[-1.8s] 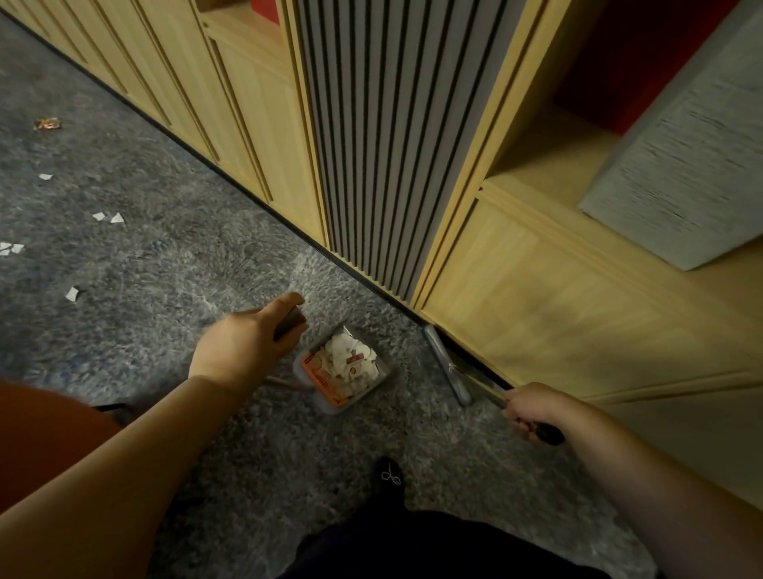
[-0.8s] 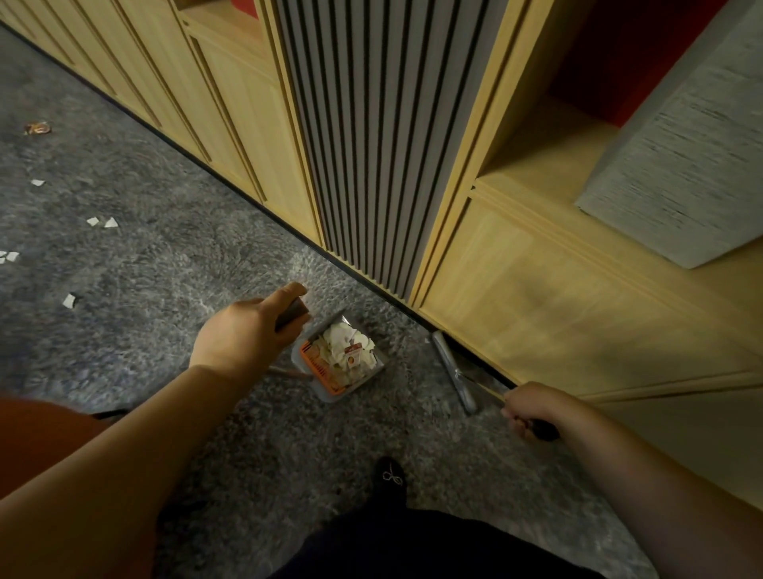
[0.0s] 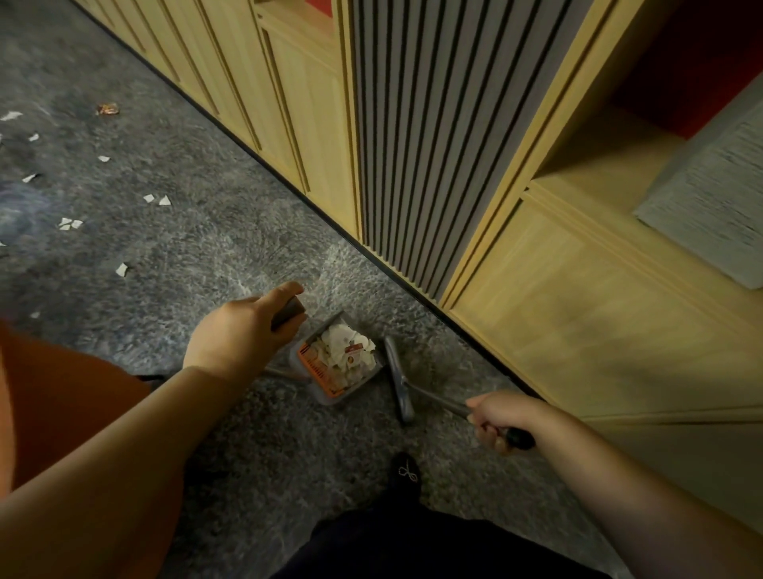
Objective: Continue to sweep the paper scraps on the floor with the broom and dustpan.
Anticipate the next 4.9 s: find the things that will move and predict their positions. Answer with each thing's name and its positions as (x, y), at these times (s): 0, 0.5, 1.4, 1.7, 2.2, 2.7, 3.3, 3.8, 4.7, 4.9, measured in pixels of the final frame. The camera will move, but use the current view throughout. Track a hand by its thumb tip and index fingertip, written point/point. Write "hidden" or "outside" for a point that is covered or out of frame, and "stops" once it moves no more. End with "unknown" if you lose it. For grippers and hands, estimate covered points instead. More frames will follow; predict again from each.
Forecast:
gray dustpan with orange comb: (339, 358) (234, 427) (206, 447) (200, 448) (190, 461) (171, 464) (167, 321) (113, 221) outside outside
gray broom with metal handle: (404, 382) (380, 362) (336, 390) (308, 401) (254, 455) (245, 447) (239, 299) (189, 216) (42, 131) (26, 129)
left hand: (302, 318)/(297, 283) (180, 388)/(173, 350) (178, 396)/(174, 360) (179, 401)/(175, 366) (176, 404)/(171, 368) (136, 419)/(127, 383) (111, 307)/(89, 283) (46, 219)/(17, 204) outside outside
right hand: (477, 417)/(464, 401) (439, 407)/(436, 382) (384, 439)/(382, 420) (363, 470)/(360, 444) (326, 519)/(320, 491) (329, 503)/(321, 469) (319, 319)/(314, 305) (260, 213)/(256, 212) (103, 109)/(104, 116) (81, 105)/(87, 116)

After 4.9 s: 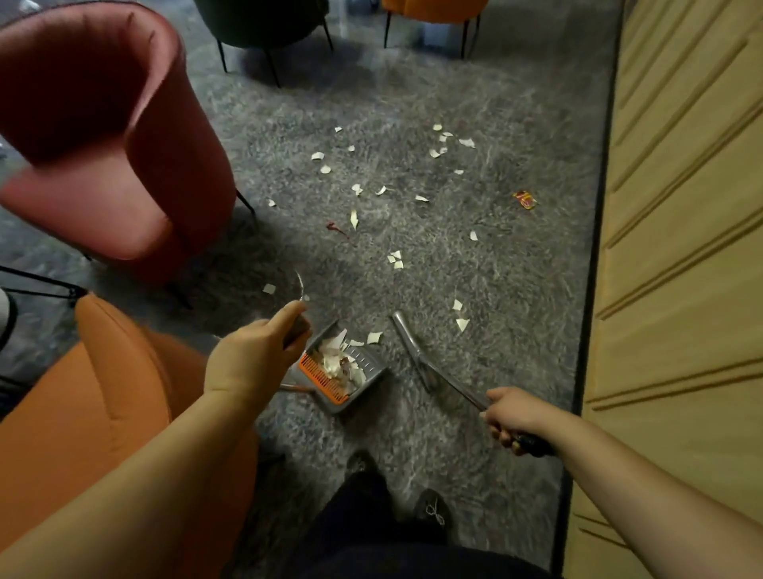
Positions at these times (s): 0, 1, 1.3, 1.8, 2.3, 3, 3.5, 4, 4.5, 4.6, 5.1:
gray dustpan with orange comb: (341, 369) (288, 278) (261, 263) (201, 225) (181, 202) (162, 211) (206, 193) (328, 176) (430, 171) (443, 171) (461, 169)
gray broom with metal handle: (422, 358) (333, 296) (317, 273) (264, 218) (249, 196) (217, 234) (264, 212) (384, 198) (484, 213) (494, 217) (488, 211)
small white square paper scrap: (458, 306) (458, 306) (458, 306) (458, 306) (458, 306) (458, 306) (458, 306) (458, 306) (458, 306) (458, 306) (480, 204)
white triangular paper scrap: (463, 325) (463, 325) (463, 325) (463, 325) (463, 325) (463, 325) (463, 325) (463, 325) (463, 325) (463, 325) (456, 310)
left hand: (299, 345)/(296, 309) (270, 245)/(270, 221) (230, 236)/(223, 211) (170, 211)/(160, 193) (152, 191)/(144, 168) (135, 195)/(128, 177) (170, 175)/(168, 153) (304, 156)/(309, 135) (429, 152)/(438, 137) (449, 151)/(458, 139) (464, 152)/(474, 139)
right hand: (488, 415)/(481, 401) (393, 323)/(381, 323) (376, 293)/(367, 287) (320, 225)/(318, 224) (296, 196)/(295, 205) (276, 223)/(271, 228) (319, 222)/(313, 227) (429, 224)/(421, 225) (520, 239)/(517, 241) (530, 243)/(527, 244) (514, 248)/(504, 252)

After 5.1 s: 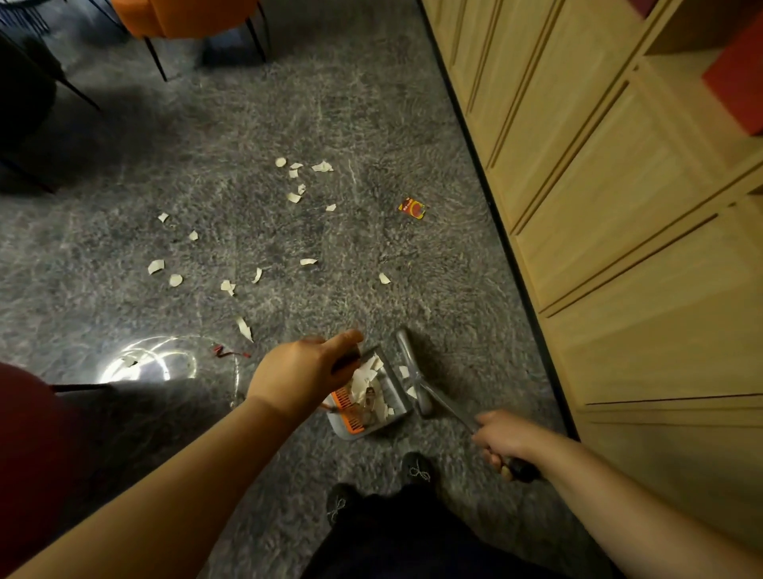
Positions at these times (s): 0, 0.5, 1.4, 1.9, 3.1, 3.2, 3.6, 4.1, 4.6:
gray dustpan with orange comb: (366, 395) (325, 413) (255, 457) (261, 450) (275, 442) (263, 447) (202, 440) (188, 404) (174, 397)
gray broom with metal handle: (420, 380) (371, 395) (375, 396) (313, 420) (340, 402) (336, 394) (314, 355) (315, 331) (238, 381)
white triangular paper scrap: (412, 392) (400, 376) hidden hidden (338, 397) (333, 394) (328, 361) (328, 361) hidden
cluster of white paper scraps: (316, 351) (316, 351) (316, 351) (316, 351) (316, 351) (316, 351) (316, 351) (316, 351) (287, 396)
left hand: (356, 361)/(359, 330) (324, 375)/(326, 339) (255, 407)/(258, 372) (239, 418)/(239, 384) (228, 430)/(233, 395) (214, 428)/(218, 395) (143, 428)/(138, 394) (121, 383)/(112, 353) (131, 379)/(124, 348)
right hand: (482, 439)/(469, 440) (434, 464)/(422, 447) (425, 460)/(426, 446) (396, 496)/(388, 467) (404, 490)/(400, 463) (402, 485)/(397, 459) (375, 432)/(376, 407) (366, 390)/(368, 372) (314, 422)/(312, 407)

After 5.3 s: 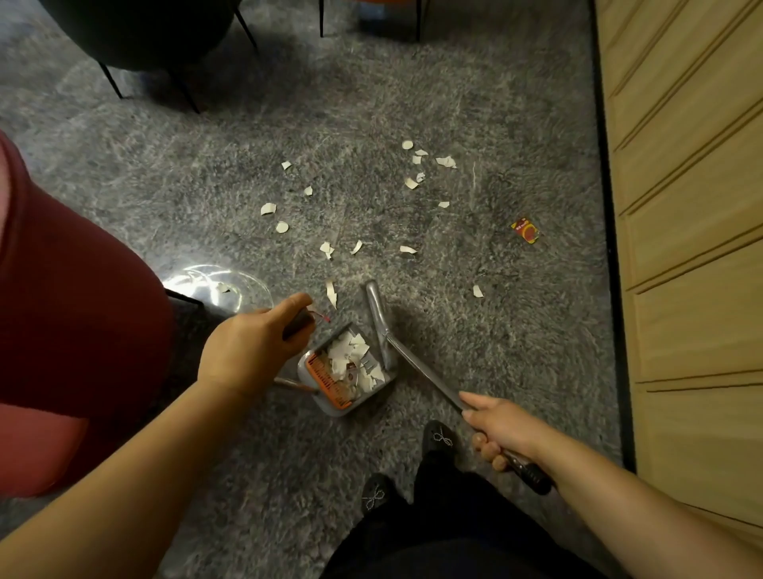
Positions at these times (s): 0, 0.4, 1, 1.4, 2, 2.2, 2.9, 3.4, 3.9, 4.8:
gray dustpan with orange comb: (347, 370) (404, 300) (520, 190) (532, 173) (516, 182) (529, 172) (620, 88) (632, 74) (626, 68) (563, 67)
gray broom with metal handle: (387, 335) (457, 281) (555, 209) (538, 211) (533, 198) (551, 186) (642, 116) (646, 117) (606, 121) (556, 109)
orange and red wrapper: (526, 230) (526, 230) (526, 230) (526, 230) (526, 230) (526, 230) (526, 230) (528, 229) (493, 239) (480, 212)
left hand: (308, 328)/(304, 297) (369, 268)/(369, 236) (510, 170)/(516, 144) (526, 151)/(532, 129) (514, 152)/(505, 149) (522, 136)/(511, 132) (619, 56)/(606, 58) (626, 42)/(613, 49) (631, 38)/(613, 44) (538, 64)/(530, 57)
right hand: (465, 412)/(458, 390) (518, 354)/(513, 336) (604, 257)/(597, 254) (589, 250)/(574, 250) (586, 246)/(575, 243) (599, 237)/(593, 234) (688, 152)/(673, 155) (687, 144)/(670, 148) (659, 148)/(641, 152) (630, 126)/(611, 130)

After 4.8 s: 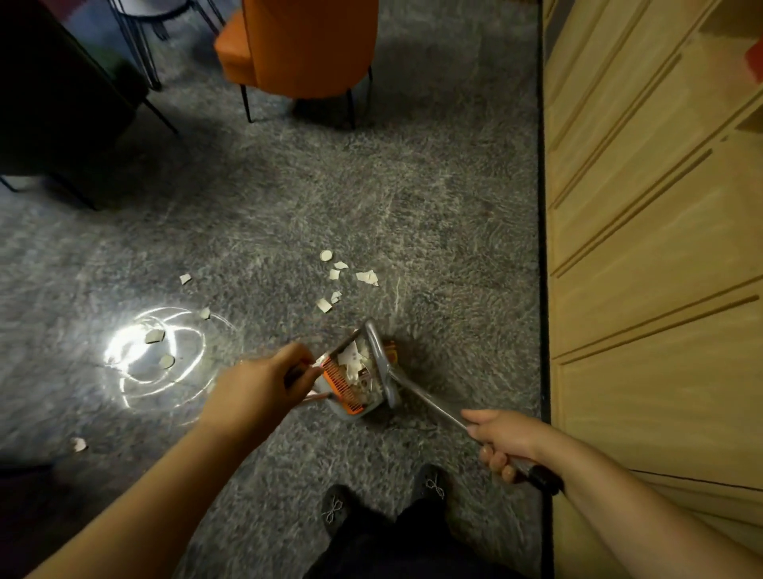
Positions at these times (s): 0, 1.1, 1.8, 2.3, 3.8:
gray dustpan with orange comb: (356, 375) (173, 435) (193, 395) (253, 293) (252, 259)
gray broom with metal handle: (390, 370) (261, 382) (263, 344) (330, 248) (297, 282)
orange and red wrapper: (390, 353) (297, 365) (296, 361) (310, 334) (305, 345)
left hand: (318, 374)/(306, 364) (97, 473)/(81, 462) (130, 408)/(115, 402) (214, 271)/(204, 272) (226, 232)/(216, 235)
right hand: (471, 427)/(461, 406) (341, 413)/(336, 394) (352, 380)/(345, 363) (397, 266)/(392, 262) (364, 279)/(356, 285)

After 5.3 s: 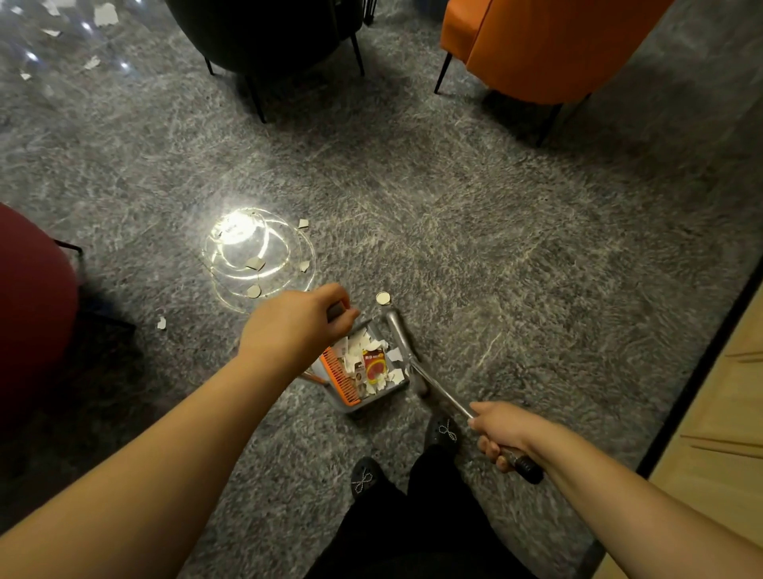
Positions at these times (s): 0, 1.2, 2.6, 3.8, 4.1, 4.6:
gray dustpan with orange comb: (364, 367) (350, 385) (347, 358) (361, 402) (362, 438) (333, 513)
gray broom with metal handle: (412, 362) (411, 368) (411, 294) (391, 386) (404, 395) (420, 401)
orange and red wrapper: (374, 367) (362, 383) (357, 351) (370, 398) (370, 437) (345, 503)
large jagged white paper scrap: (395, 355) (384, 373) (376, 335) hidden hidden (402, 433)
round white paper scrap: (383, 298) (383, 298) (383, 298) (355, 367) (349, 388) (337, 431)
left hand: (354, 307)/(341, 304) (331, 326)/(321, 323) (319, 319)/(306, 316) (333, 372)/(319, 364) (305, 405)/(290, 402) (259, 483)/(242, 475)
right hand: (472, 422)/(465, 402) (475, 432)/(467, 410) (480, 325)/(472, 325) (483, 399)/(462, 390) (503, 416)/(478, 404) (514, 407)/(488, 393)

